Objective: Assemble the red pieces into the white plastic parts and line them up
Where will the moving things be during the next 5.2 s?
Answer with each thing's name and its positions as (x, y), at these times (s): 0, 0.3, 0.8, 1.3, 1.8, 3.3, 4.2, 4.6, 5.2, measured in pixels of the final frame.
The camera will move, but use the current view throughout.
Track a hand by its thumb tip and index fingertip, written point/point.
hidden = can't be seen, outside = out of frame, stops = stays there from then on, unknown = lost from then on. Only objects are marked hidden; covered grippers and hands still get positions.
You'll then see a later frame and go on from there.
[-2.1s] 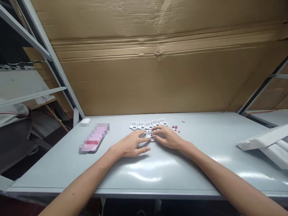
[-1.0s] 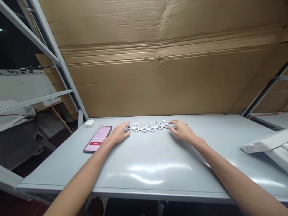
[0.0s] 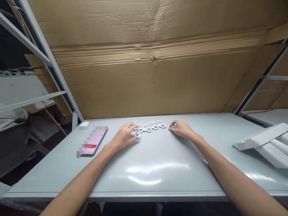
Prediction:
white plastic part: (136, 133) (146, 143) (143, 140) (143, 140) (145, 138) (147, 139) (147, 139) (147, 139) (135, 136)
small red piece: (171, 127) (165, 122) (154, 127) (157, 127) (153, 128) (150, 137) hidden hidden hidden
left hand: (138, 138)/(139, 128) (148, 150)/(151, 139) (144, 146)/(146, 136) (142, 153)/(147, 143) (145, 155)/(149, 142) unknown
right hand: (171, 130)/(171, 129) (164, 123)/(164, 125) (153, 127)/(152, 129) (158, 127)/(157, 125) (155, 129)/(153, 127) (152, 138)/(151, 140) (150, 137)/(148, 139) (152, 140)/(147, 143) (149, 143)/(142, 138)

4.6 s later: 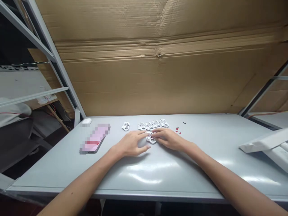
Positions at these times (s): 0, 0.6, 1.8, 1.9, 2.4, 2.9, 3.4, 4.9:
white plastic part: (151, 138) (138, 134) (134, 125) stops
white plastic part: (142, 127) (142, 127) (142, 127) (142, 127) (148, 136) stops
small red piece: hidden hidden hidden hidden (166, 121) (162, 123) (176, 126) (158, 125)
left hand: (149, 148)/(151, 136) (143, 138)/(139, 133) (145, 138)/(144, 128) (147, 141)/(146, 131) (149, 144)/(151, 142) (150, 143)/(152, 142) (148, 143)/(151, 141) (148, 140)/(147, 133)
right hand: (156, 138)/(150, 142) (153, 142)/(145, 136) (180, 131)/(179, 133) (180, 131)/(179, 133) (165, 122)/(163, 121) (162, 122)/(160, 125) (179, 128)/(176, 130) (159, 124)/(157, 126)

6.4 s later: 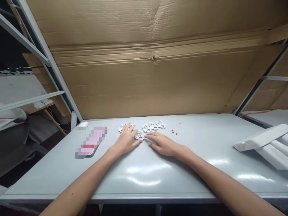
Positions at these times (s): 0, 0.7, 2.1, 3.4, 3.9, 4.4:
white plastic part: (139, 136) (139, 132) (138, 128) stops
white plastic part: (146, 128) (146, 128) (149, 138) stops
small red piece: (172, 131) hidden (158, 125) (152, 127) (155, 128) (155, 128)
left hand: (141, 140)/(140, 133) (143, 145)/(143, 141) (149, 153)/(153, 146) (147, 147)/(148, 143) stops
right hand: (149, 143)/(142, 139) (171, 129)/(170, 129) (159, 125)/(156, 122) (153, 132)/(151, 127) (155, 128)/(154, 128) (155, 129)/(154, 128)

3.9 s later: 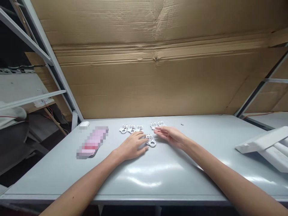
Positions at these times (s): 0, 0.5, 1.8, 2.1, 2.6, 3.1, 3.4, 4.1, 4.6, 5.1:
white plastic part: (151, 141) (151, 141) (150, 140) (151, 141) (149, 140) (147, 132) (146, 132) (146, 128) stops
left hand: (148, 147)/(150, 143) (148, 148)/(150, 142) (147, 144)/(146, 138) (148, 144)/(146, 140) (147, 143)/(146, 138) (144, 143)/(144, 137) (145, 144)/(144, 137) (145, 144)/(144, 137) (148, 148)/(146, 146) (144, 144)/(144, 142)
right hand: (157, 128)/(156, 128) (157, 130)/(156, 128) (152, 137)/(151, 138) (153, 139)/(151, 141) (155, 140)/(150, 138) (153, 139)/(147, 135) (151, 143)/(146, 137) (148, 140)/(146, 133) (157, 136)/(157, 137) (154, 137)/(151, 129)

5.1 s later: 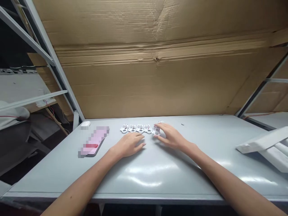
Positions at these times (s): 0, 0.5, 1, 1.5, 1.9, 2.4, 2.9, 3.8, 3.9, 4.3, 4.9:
white plastic part: (156, 130) (148, 143) stops
small red piece: hidden hidden (174, 131) (158, 128) (155, 132) (155, 132) (155, 133) (155, 130) (155, 131) (153, 133) hidden
left hand: (145, 143)/(145, 142) (145, 143)/(147, 140) (147, 145)/(149, 140) (147, 145)/(148, 141) (147, 145)/(148, 141) (147, 146)/(148, 140) (147, 146)/(148, 141) (147, 146)/(149, 140) (147, 146)/(148, 140) (148, 147)/(148, 141) (150, 149)/(148, 143)
right hand: (154, 137)/(151, 129) (170, 131)/(167, 131) (178, 135)/(176, 136) (159, 127)/(155, 127) (158, 131)/(154, 131) (154, 132)/(152, 132) (154, 132)/(154, 131) (153, 131)/(152, 130) (153, 131)/(153, 131) (153, 134)/(153, 137) (150, 140)/(148, 141)

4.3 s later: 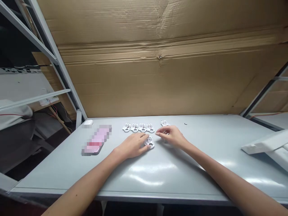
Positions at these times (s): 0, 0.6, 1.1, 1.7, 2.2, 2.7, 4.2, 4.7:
white plastic part: (150, 142) (151, 142) (151, 142) (154, 142) (159, 129) (158, 127) stops
white plastic part: (165, 124) (165, 124) (165, 124) (165, 124) (165, 124) (165, 124) (166, 124) (158, 144)
left hand: (151, 146)/(151, 140) (153, 148)/(151, 142) (153, 148)/(150, 142) (147, 147)/(145, 145) (148, 147)/(146, 145) (148, 147)/(146, 145) (148, 147)/(146, 145) (151, 151)/(151, 139)
right hand: (156, 134)/(156, 136) (153, 139)/(151, 140) (154, 142)/(150, 144) (156, 148)/(152, 141) (162, 133)/(156, 130) (155, 140)/(156, 137) (173, 131)/(169, 133) (165, 150)/(168, 156)

